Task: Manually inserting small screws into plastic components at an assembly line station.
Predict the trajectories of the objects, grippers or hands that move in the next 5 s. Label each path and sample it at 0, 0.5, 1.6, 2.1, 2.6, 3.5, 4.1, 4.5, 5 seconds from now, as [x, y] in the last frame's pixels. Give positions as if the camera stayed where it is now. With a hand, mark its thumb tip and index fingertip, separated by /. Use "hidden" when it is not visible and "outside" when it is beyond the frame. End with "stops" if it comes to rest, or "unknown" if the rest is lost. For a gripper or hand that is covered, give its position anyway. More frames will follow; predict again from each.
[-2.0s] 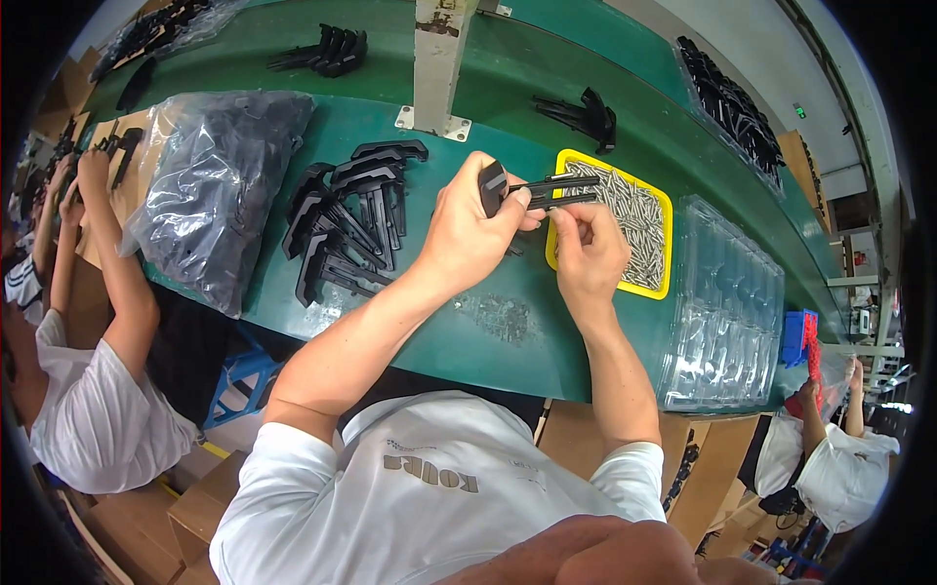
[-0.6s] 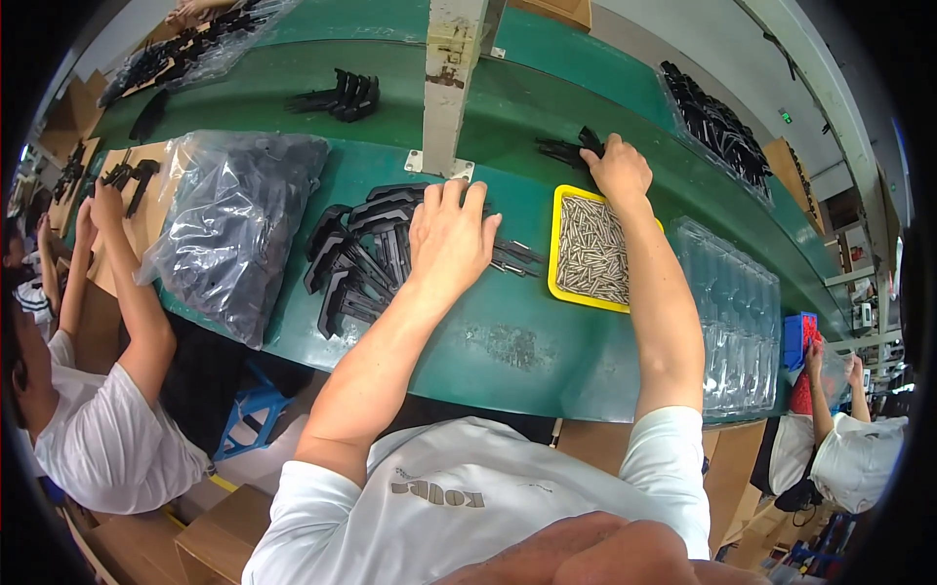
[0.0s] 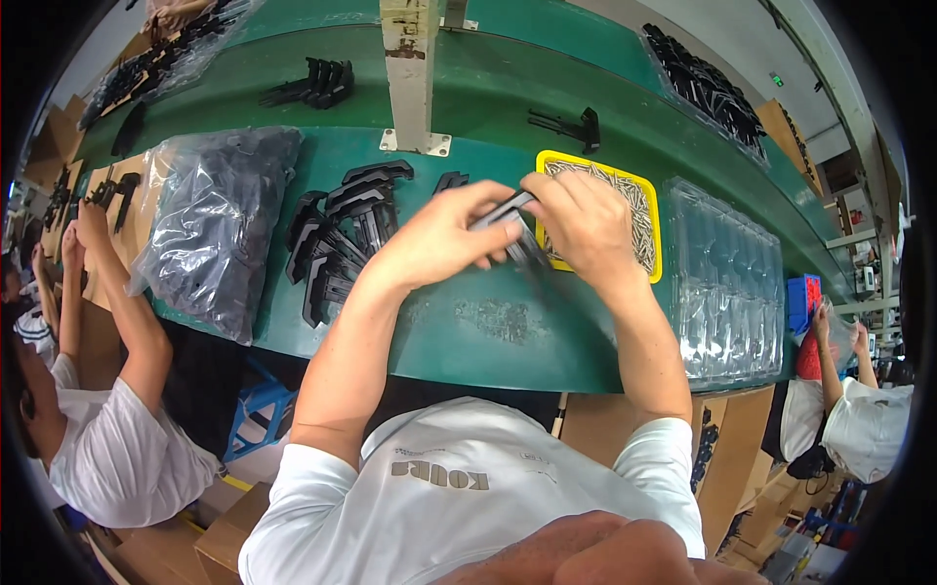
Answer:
black plastic pronged part: [512, 219] [483, 180] [495, 205] [498, 212] [492, 195] [492, 184] [499, 192] stops
left hand: [507, 217]/[504, 193] [477, 179]/[474, 167] [493, 211]/[503, 184] [492, 225]/[508, 200] [484, 209]/[491, 182] [477, 197]/[469, 176] [491, 203]/[485, 184] [496, 206]/[485, 196] [494, 198]/[477, 195]
right hand: [531, 201]/[540, 182] [584, 201]/[589, 195] [535, 207]/[536, 196] [537, 208]/[537, 199] [570, 202]/[573, 195] [585, 198]/[588, 194] [529, 214]/[532, 208] [533, 215]/[538, 211] [534, 215]/[540, 213]

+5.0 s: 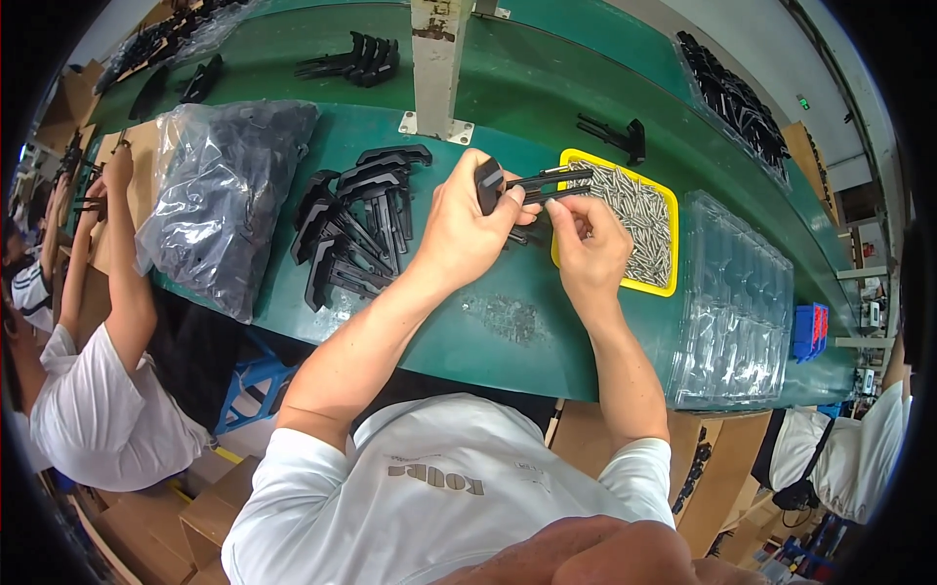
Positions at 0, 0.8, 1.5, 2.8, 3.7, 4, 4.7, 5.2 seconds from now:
black plastic pronged part: [515, 187] [515, 202] [502, 209] [459, 178] stops
black plastic pronged part: [622, 139] [622, 139] [625, 138] [511, 195] [508, 204] [513, 212] [587, 217] [613, 231]
left hand: [513, 192]/[496, 188] [488, 182]/[481, 144] [488, 181]/[486, 146] [500, 181]/[501, 162] [503, 210]/[518, 197] [506, 219]/[526, 198] [499, 220]/[516, 202] [494, 203]/[506, 191]
right hand: [553, 213]/[558, 212] [558, 214]/[557, 207] [645, 145]/[655, 146] [592, 221]/[594, 221] [557, 207]/[554, 198] [554, 209]/[555, 201] [534, 209]/[541, 204] [541, 200]/[544, 195]

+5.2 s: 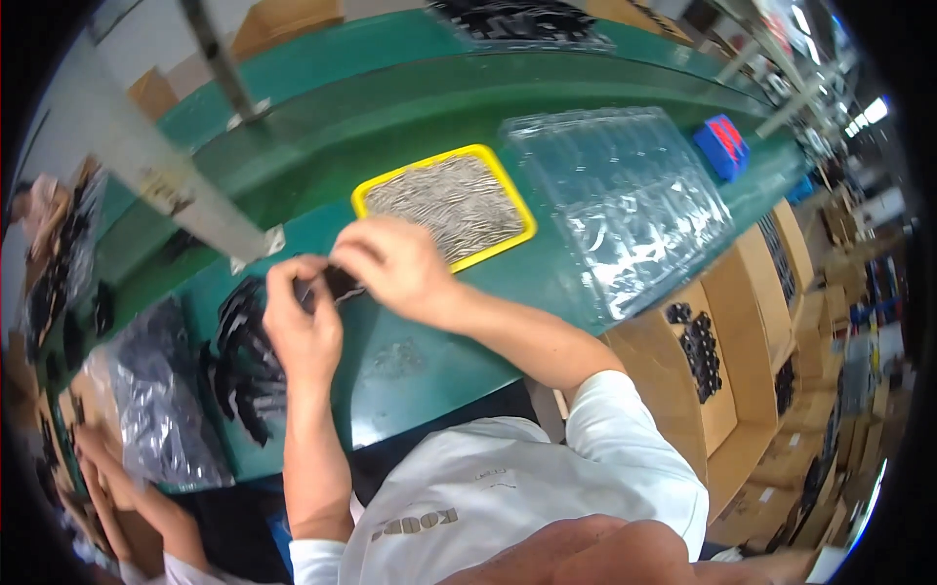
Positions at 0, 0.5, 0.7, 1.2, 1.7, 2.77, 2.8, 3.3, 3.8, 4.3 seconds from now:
black plastic pronged part: [322, 285] [333, 272] [330, 275] [338, 281] [322, 270] [322, 258] [322, 259] [339, 260] [324, 260] [342, 236]
left hand: [320, 284]/[317, 270] [333, 287]/[324, 264] [333, 287]/[323, 265] [332, 284]/[330, 272] [318, 279]/[302, 260] [326, 265]/[310, 258] [326, 266]/[311, 258] [336, 266]/[321, 263] [327, 262]/[317, 262] [299, 250]/[277, 235]
right hand: [347, 257]/[348, 250] [379, 244]/[372, 233] [366, 252]/[359, 246] [376, 248]/[370, 236] [418, 230]/[421, 225] [376, 263]/[372, 256] [377, 262]/[373, 256] [383, 254]/[382, 248] [375, 233]/[372, 213] [376, 250]/[364, 229]

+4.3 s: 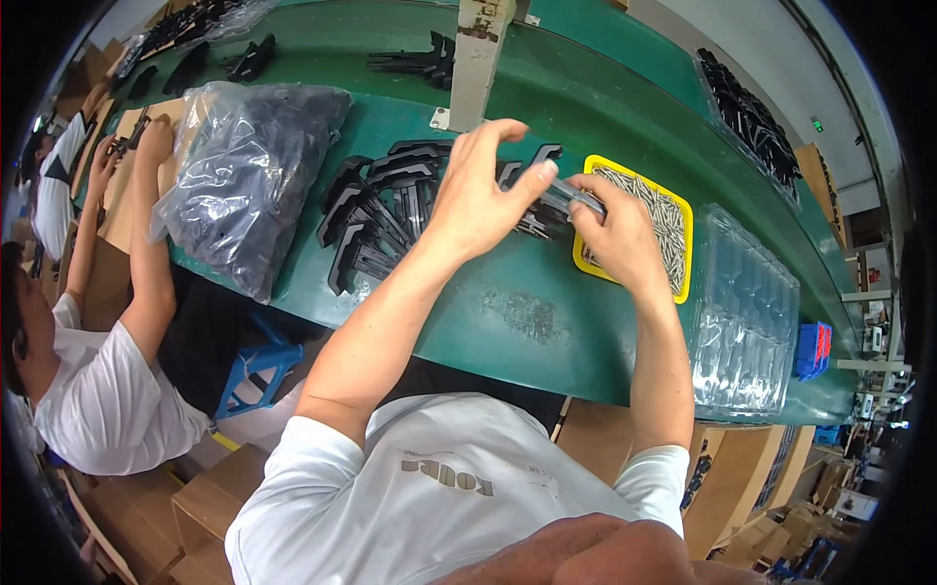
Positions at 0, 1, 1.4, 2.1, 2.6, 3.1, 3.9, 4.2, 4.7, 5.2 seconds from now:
black plastic pronged part: hidden [479, 163] [728, 206] [788, 303] hidden hidden hidden hidden hidden hidden
black plastic pronged part: [520, 181] [569, 182] [766, 230] [794, 305] hidden hidden hidden hidden hidden hidden
black plastic pronged part: [556, 180] [501, 170] [741, 218] [792, 310] hidden hidden hidden hidden hidden hidden
stack of black plastic parts: [527, 197] [495, 164] [739, 214] [789, 306] stops
black plastic pronged part: [357, 259] [357, 259] [357, 259] [357, 259] [357, 259] [357, 259] [400, 263] [544, 196] [544, 204] [545, 221]
small silver screw: hidden hidden hidden hidden hidden hidden hidden hidden [601, 210] [573, 211]
left hand: [538, 163]/[513, 132] [403, 104]/[458, 93] [493, 175]/[514, 182] [499, 196]/[506, 213] [527, 208]/[529, 218] [601, 279]/[589, 278] [385, 242]/[384, 217] [522, 179]/[533, 153] [536, 211]/[541, 183] [539, 230]/[555, 214]
right hand: [577, 215]/[576, 190] [493, 198]/[520, 176] [719, 235]/[739, 231] [779, 313]/[786, 324] [804, 300]/[803, 296] [533, 189]/[525, 177] [624, 217]/[627, 203] [617, 231]/[619, 222] [606, 220]/[608, 213] [581, 221]/[581, 214]

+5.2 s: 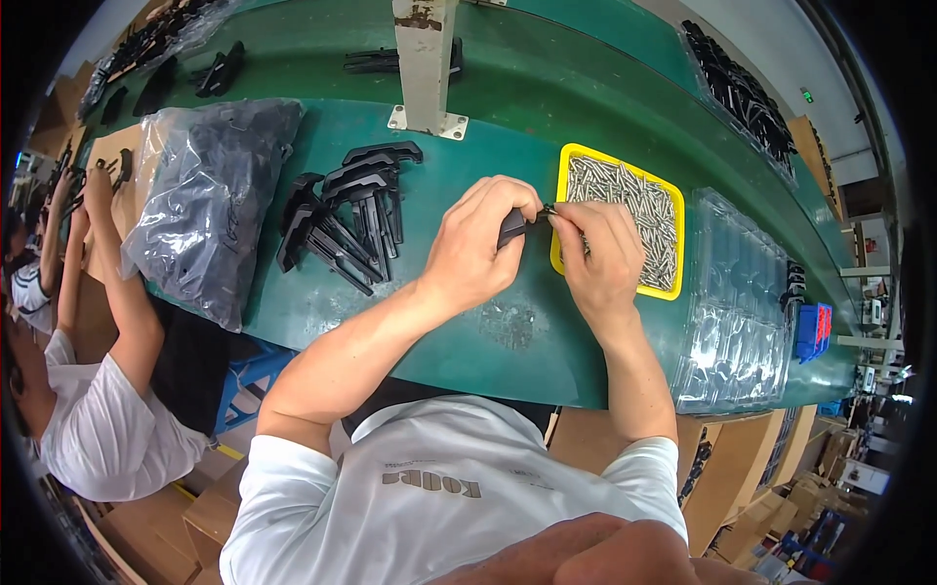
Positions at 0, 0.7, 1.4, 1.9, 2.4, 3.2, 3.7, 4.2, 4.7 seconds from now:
black plastic pronged part: [518, 222] [509, 204] [514, 193] [517, 197] [522, 205] [498, 203] [473, 192] stops
black plastic pronged part: [305, 238] [305, 238] [305, 238] [305, 238] [305, 238] [305, 238] [311, 225] [464, 188] [511, 217]
small silver screw: hidden hidden [563, 216] [544, 217] [544, 216] [519, 227] [512, 218] hidden hidden
left hand: [513, 232]/[527, 215] [502, 206]/[506, 186] [508, 205]/[498, 184] [516, 208]/[502, 194] [520, 211]/[507, 199] [485, 189]/[476, 162] [307, 225]/[294, 206] [441, 171]/[433, 135] [509, 219]/[511, 197]
right hand: [559, 219]/[558, 212] [597, 216]/[600, 212] [572, 225]/[577, 221] [556, 227]/[558, 219] [557, 226]/[559, 220] [599, 223]/[602, 212] [598, 215]/[601, 210] [618, 197]/[612, 196] [569, 224]/[572, 213]

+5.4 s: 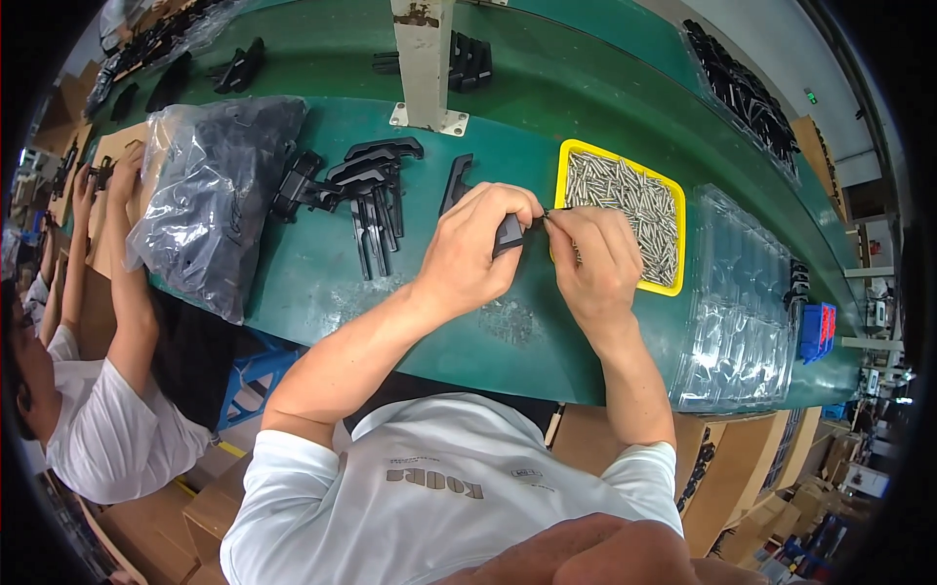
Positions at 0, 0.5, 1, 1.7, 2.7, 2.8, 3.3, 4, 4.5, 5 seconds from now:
black plastic pronged part: [514, 233] [509, 226] [498, 227] [489, 221] [489, 201] [490, 201] [485, 199] [508, 203] [512, 207] [516, 211]
left hand: [509, 240]/[524, 221] [514, 238]/[519, 216] [491, 223]/[493, 206] [476, 200]/[471, 186] [478, 198]/[470, 179] [478, 196]/[469, 179] [480, 197]/[465, 181] [511, 210]/[496, 197] [513, 218]/[496, 205] [514, 221]/[504, 204]
right hand: [554, 225]/[555, 217] [556, 225]/[559, 218] [524, 227]/[526, 231] [520, 215]/[520, 213] [605, 199]/[608, 197] [602, 200]/[606, 201] [617, 206]/[620, 206] [555, 239]/[559, 235] stops

